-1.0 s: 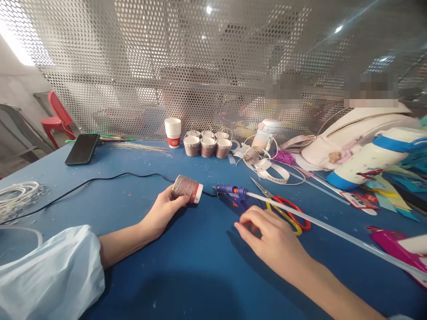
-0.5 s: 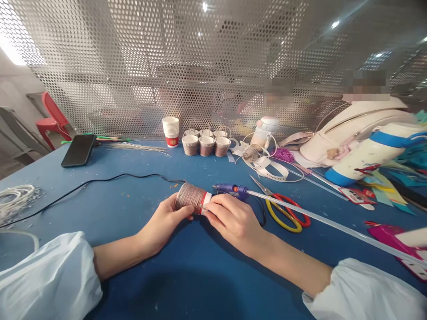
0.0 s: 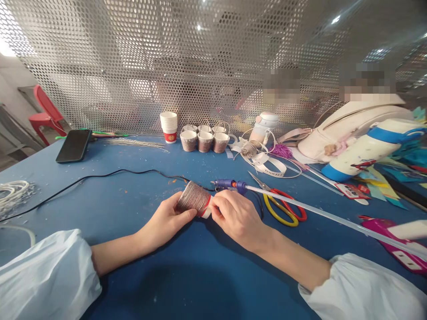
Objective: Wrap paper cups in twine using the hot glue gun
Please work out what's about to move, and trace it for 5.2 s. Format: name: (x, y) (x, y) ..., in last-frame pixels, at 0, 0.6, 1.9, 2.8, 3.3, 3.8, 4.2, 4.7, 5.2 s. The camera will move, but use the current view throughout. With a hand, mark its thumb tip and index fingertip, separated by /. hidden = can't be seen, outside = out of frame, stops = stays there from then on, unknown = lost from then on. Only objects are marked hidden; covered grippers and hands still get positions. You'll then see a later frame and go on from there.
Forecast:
twine-wrapped paper cup: (195, 199) (197, 203) (197, 202) (201, 200) (200, 202) (198, 208) (191, 193) (188, 192) (187, 189)
left hand: (198, 209)/(198, 204) (200, 215)/(201, 208) (192, 215)/(195, 208) (187, 198)/(190, 206) (191, 200)/(184, 212) (194, 203)/(192, 214) (193, 200)/(189, 204) (187, 197)/(186, 202) (185, 197)/(186, 194)
right hand: (215, 202)/(213, 210) (215, 205)/(215, 213) (220, 204)/(217, 200) (206, 215)/(206, 195) (205, 219)/(206, 196) (208, 225)/(206, 196) (213, 227)/(212, 194) (225, 222)/(217, 230) (219, 226)/(210, 223)

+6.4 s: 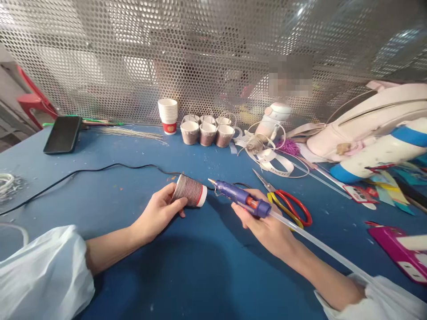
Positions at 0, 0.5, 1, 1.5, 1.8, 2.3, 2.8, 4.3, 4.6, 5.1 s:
blue hot glue gun: (243, 198) (244, 211) (240, 217) (233, 225) (231, 227) (236, 220) (238, 220) (241, 212) (236, 224) (238, 216)
left hand: (189, 197)/(188, 197) (189, 194)/(189, 195) (189, 191)/(189, 191) (191, 191)/(191, 189) (189, 190)/(190, 189) (191, 191)/(192, 188) (190, 191)/(191, 189) (189, 195)/(189, 196) (188, 189)/(189, 189) (190, 190)/(191, 190)
right hand: (235, 205)/(235, 199) (231, 214)/(236, 216) (228, 221)/(234, 225) (225, 228)/(231, 229) (226, 227)/(229, 230) (226, 223)/(232, 227) (228, 223)/(234, 226) (230, 218)/(240, 224) (226, 225)/(234, 231) (229, 222)/(234, 225)

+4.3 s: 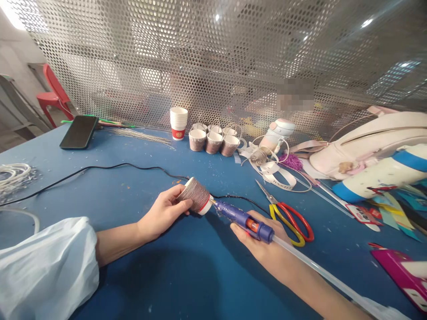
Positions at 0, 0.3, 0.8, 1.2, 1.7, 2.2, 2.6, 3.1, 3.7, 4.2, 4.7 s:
blue hot glue gun: (244, 220) (238, 232) (241, 224) (234, 231) stops
right hand: (233, 225)/(242, 232) (228, 232)/(236, 238) (231, 229)/(236, 232) (227, 234)/(231, 238) (229, 233)/(235, 238) (229, 233)/(234, 238) (229, 231)/(234, 236) (228, 234)/(232, 239) (229, 235)/(232, 238) (230, 235)/(235, 239) (230, 233)/(236, 239)

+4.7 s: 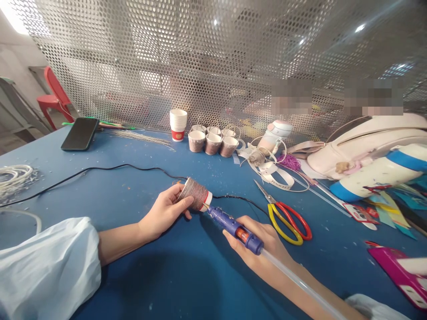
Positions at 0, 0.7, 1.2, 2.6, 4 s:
twine-wrapped paper cup: (195, 195) (195, 195) (196, 195) (195, 196) (183, 177)
blue hot glue gun: (236, 230) (231, 232) (233, 231) (232, 229) (236, 193)
left hand: (195, 196)/(195, 197) (194, 195)/(196, 193) (195, 195)/(196, 194) (193, 194)/(195, 190) (175, 187)/(181, 183)
right hand: (229, 232)/(235, 238) (227, 233)/(231, 238) (228, 233)/(231, 236) (228, 231)/(233, 238) (245, 234)/(247, 234)

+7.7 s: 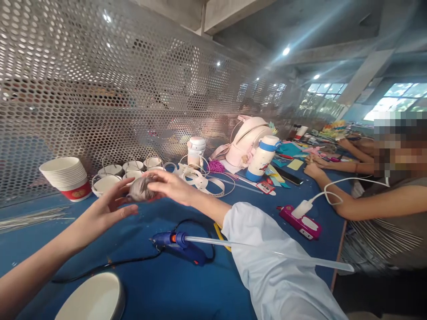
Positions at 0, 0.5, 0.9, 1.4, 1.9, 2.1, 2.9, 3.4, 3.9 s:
ball of gray twine: (142, 188) (132, 205) (124, 198) (124, 200) (130, 202) (130, 202) (124, 206) (97, 200) (58, 213)
left hand: (137, 203)/(137, 178) (138, 206)/(137, 191) (131, 202)/(126, 187) (136, 206)/(132, 188) (128, 196)/(137, 193) (128, 200)/(131, 191) (130, 203)/(128, 194) (106, 193)/(101, 187) (76, 204)/(74, 197)
right hand: (147, 185)/(139, 176) (148, 188)/(143, 190) (147, 190)/(148, 190) (149, 189)/(156, 188) (147, 204)/(142, 193) (144, 211)/(135, 195) (157, 186)/(156, 186) (169, 169)/(177, 171) (217, 183)/(214, 176)

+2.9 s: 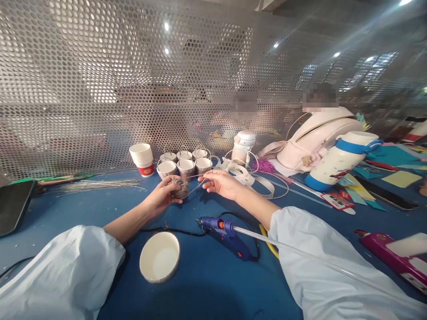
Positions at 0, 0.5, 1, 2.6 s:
ball of gray twine: (178, 188) (161, 179) (140, 183) hidden
left hand: (183, 186)/(181, 179) (167, 175)/(163, 170) (150, 179)/(148, 174) unknown
right hand: (204, 176)/(204, 176) (217, 162)/(225, 165) (267, 184)/(263, 176) unknown

